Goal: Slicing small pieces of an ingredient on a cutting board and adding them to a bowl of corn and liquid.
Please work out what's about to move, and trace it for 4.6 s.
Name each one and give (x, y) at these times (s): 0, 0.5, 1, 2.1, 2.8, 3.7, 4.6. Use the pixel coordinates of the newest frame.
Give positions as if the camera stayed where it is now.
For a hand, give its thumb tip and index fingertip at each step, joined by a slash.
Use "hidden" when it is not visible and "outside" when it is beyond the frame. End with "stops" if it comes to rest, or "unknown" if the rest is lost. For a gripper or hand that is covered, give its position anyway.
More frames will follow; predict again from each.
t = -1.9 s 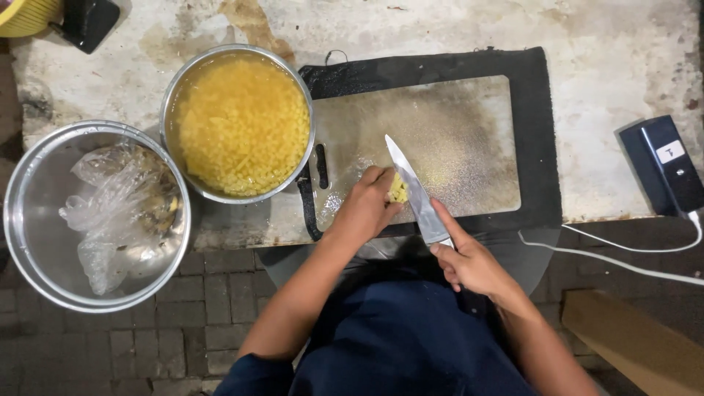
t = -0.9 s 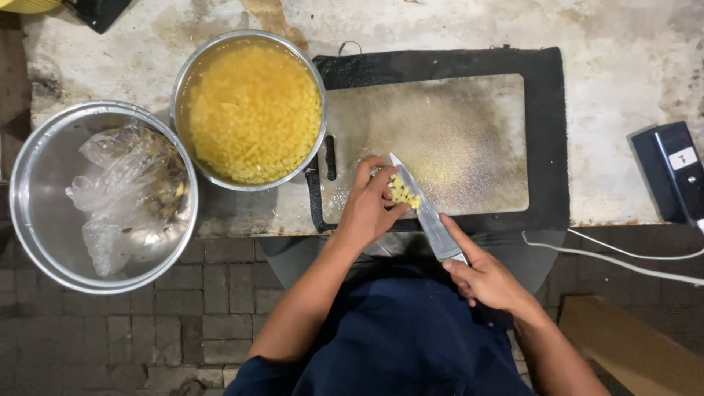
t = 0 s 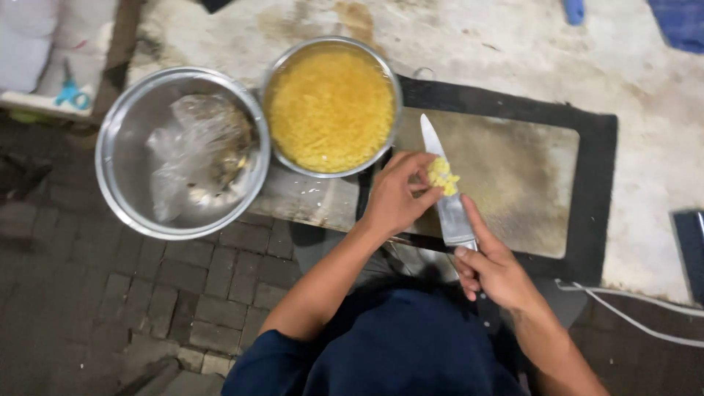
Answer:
kitchen knife with black handle: (454, 222) (388, 161) (511, 247) (482, 266) (525, 192) (526, 233) (496, 250)
bunch of diced yellow potato: (442, 176) (353, 115) hidden hidden hidden hidden hidden
large yellow potato chunk: hidden hidden hidden hidden hidden (325, 90) (465, 207)
left hand: (439, 188)/(432, 156) (383, 160)/(382, 123) (382, 172)/(384, 152) (326, 142)/(330, 112) (319, 127)/(317, 116) (326, 100)/(316, 87) (449, 219)/(464, 207)
right hand: (459, 251)/(462, 198) (404, 181)/(389, 131) (520, 276)/(523, 228) (492, 295)/(496, 250) (531, 239)/(526, 205) (529, 264)/(535, 238) (511, 305)/(510, 258)

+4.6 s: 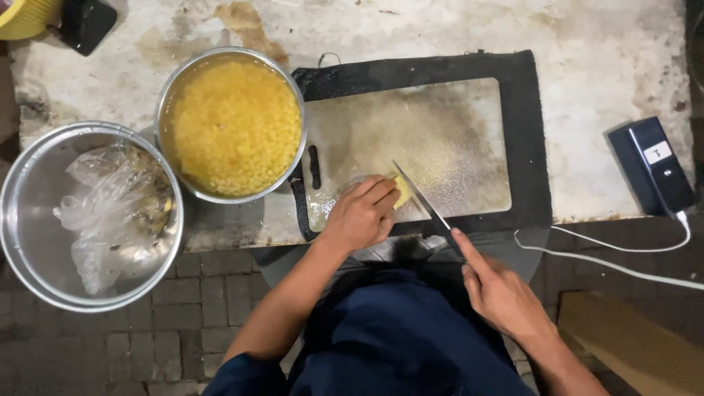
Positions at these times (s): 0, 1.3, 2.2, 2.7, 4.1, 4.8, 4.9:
kitchen knife with black handle: (442, 224) (433, 225) (436, 229) (431, 234) (463, 233) (441, 227) (438, 227)
left hand: (386, 208)/(398, 192) (397, 203)/(401, 194) (397, 204)/(399, 199) (392, 202)/(396, 196) (404, 202)/(407, 177) (404, 206)/(397, 181) (403, 206)/(397, 182)
right hand: (468, 275)/(457, 229) (456, 274)/(444, 227) (454, 263)/(438, 218) (446, 271)/(436, 223) (474, 273)/(472, 221) (460, 275)/(450, 226) (459, 275)/(447, 227)

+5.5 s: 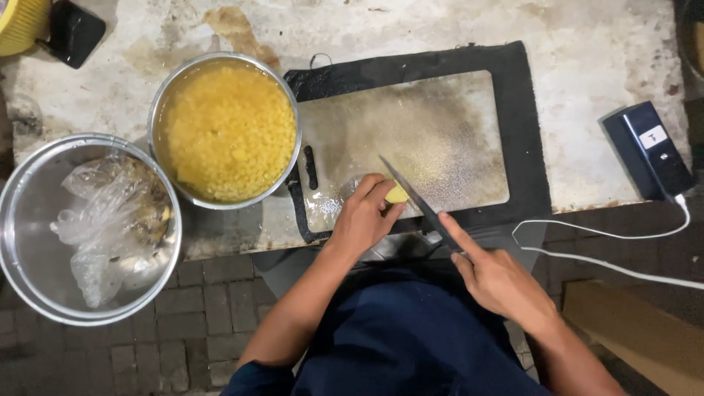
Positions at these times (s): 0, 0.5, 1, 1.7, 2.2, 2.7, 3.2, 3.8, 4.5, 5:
kitchen knife with black handle: (439, 225) (435, 219) (419, 222) (428, 230) (444, 242) (429, 242) (359, 200) (471, 220) (410, 246) (412, 232)
large yellow potato chunk: (396, 195) (396, 192) (398, 190) (397, 189) (396, 194) (396, 194) (299, 144) hidden hidden hidden
left hand: (401, 204)/(395, 185) (397, 203)/(392, 188) (395, 203)/(393, 190) (391, 204)/(389, 192) (393, 210)/(402, 175) (396, 207)/(390, 174) (313, 158)/(288, 132) (312, 166)/(313, 160) (348, 181)/(349, 183) (229, 153)/(238, 160)
right hand: (459, 262)/(443, 212) (450, 253)/(436, 206) (443, 257)/(424, 211) (449, 263)/(432, 214) (453, 264)/(444, 220) (436, 265)/(426, 223) (376, 227)/(353, 170) (480, 248)/(473, 194) (424, 268)/(414, 217) (425, 262)/(417, 209)

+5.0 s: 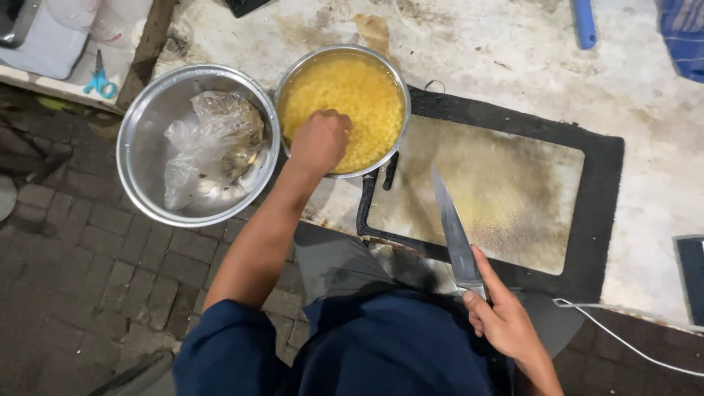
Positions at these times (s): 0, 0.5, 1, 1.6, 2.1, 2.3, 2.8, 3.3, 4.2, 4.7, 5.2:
kitchen knife with black handle: (464, 264) (492, 265) (493, 272) (484, 267) (514, 287) (507, 287) (486, 277) (496, 285) (444, 255) (470, 275) (470, 277)
left hand: (331, 133)/(335, 141) (361, 135)/(365, 139) (457, 215)/(460, 207) (452, 213)/(456, 214) (453, 216)/(470, 208) (451, 215)/(455, 211) (453, 224)/(452, 211) (448, 224)/(452, 212) (397, 159)/(400, 157) (301, 132)/(299, 136) (313, 116)/(324, 107)
right hand: (468, 296)/(476, 246) (494, 296)/(504, 251) (498, 313)/(503, 267) (495, 314)/(493, 268) (516, 318)/(523, 273) (509, 317)/(514, 272) (495, 319)/(495, 273) (500, 316)/(501, 268) (453, 284)/(451, 234) (474, 304)/(477, 254) (475, 308)/(476, 258)

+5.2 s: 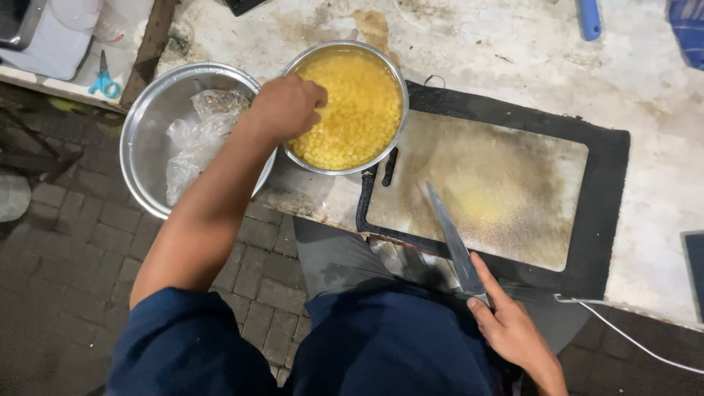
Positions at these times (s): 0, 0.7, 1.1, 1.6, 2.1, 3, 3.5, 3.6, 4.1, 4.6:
kitchen knife with black handle: (466, 272) (493, 261) (483, 262) (492, 261) (479, 250) (519, 274) (512, 278) (508, 274) (491, 261) (492, 261)
left hand: (308, 110)/(320, 101) (455, 212)/(459, 199) (452, 213)/(454, 208) (443, 214)/(451, 208) (446, 210)/(450, 211) (448, 207)/(465, 192) (460, 225)/(473, 207) (460, 225)/(470, 204) (463, 220)/(462, 215) (460, 222)/(461, 212)
right hand: (472, 302)/(473, 253) (495, 303)/(504, 258) (489, 304)/(491, 259) (495, 291)/(497, 244) (488, 294)/(486, 245) (515, 303)/(529, 256) (510, 307)/(520, 259) (507, 307)/(517, 260) (493, 307)/(499, 259) (495, 297)/(497, 246)

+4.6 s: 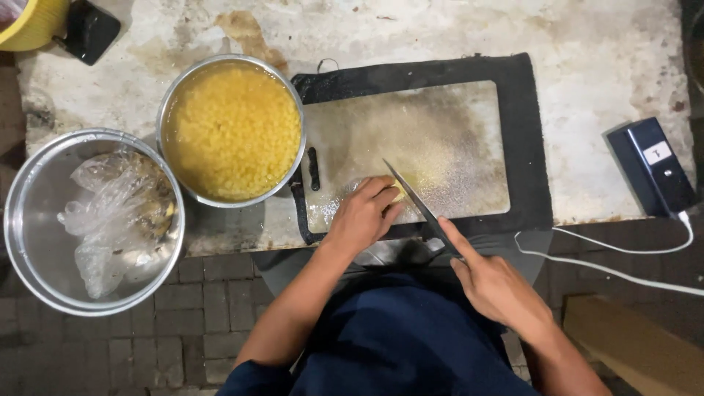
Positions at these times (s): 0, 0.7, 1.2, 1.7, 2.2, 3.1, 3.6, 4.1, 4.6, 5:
kitchen knife with black handle: (441, 231) (431, 228) (430, 233) (462, 246) (422, 239) (395, 225) (448, 239) (438, 236) (437, 239) (450, 231)
left hand: (401, 203)/(400, 192) (395, 206)/(395, 195) (392, 207)/(390, 199) (386, 204)/(394, 186) (394, 200)/(399, 179) (210, 136)/(210, 133) (222, 136)/(227, 127) (219, 147)/(225, 139) (218, 135)/(215, 142) (243, 141)/(246, 134)
right hand: (454, 266)/(442, 214) (452, 271)/(441, 220) (450, 273)/(439, 222) (466, 272)/(463, 220) (429, 265)/(422, 221) (404, 254)/(387, 199) (456, 267)/(452, 216) (450, 266)/(444, 215) (447, 270)/(439, 218) (457, 257)/(456, 211)

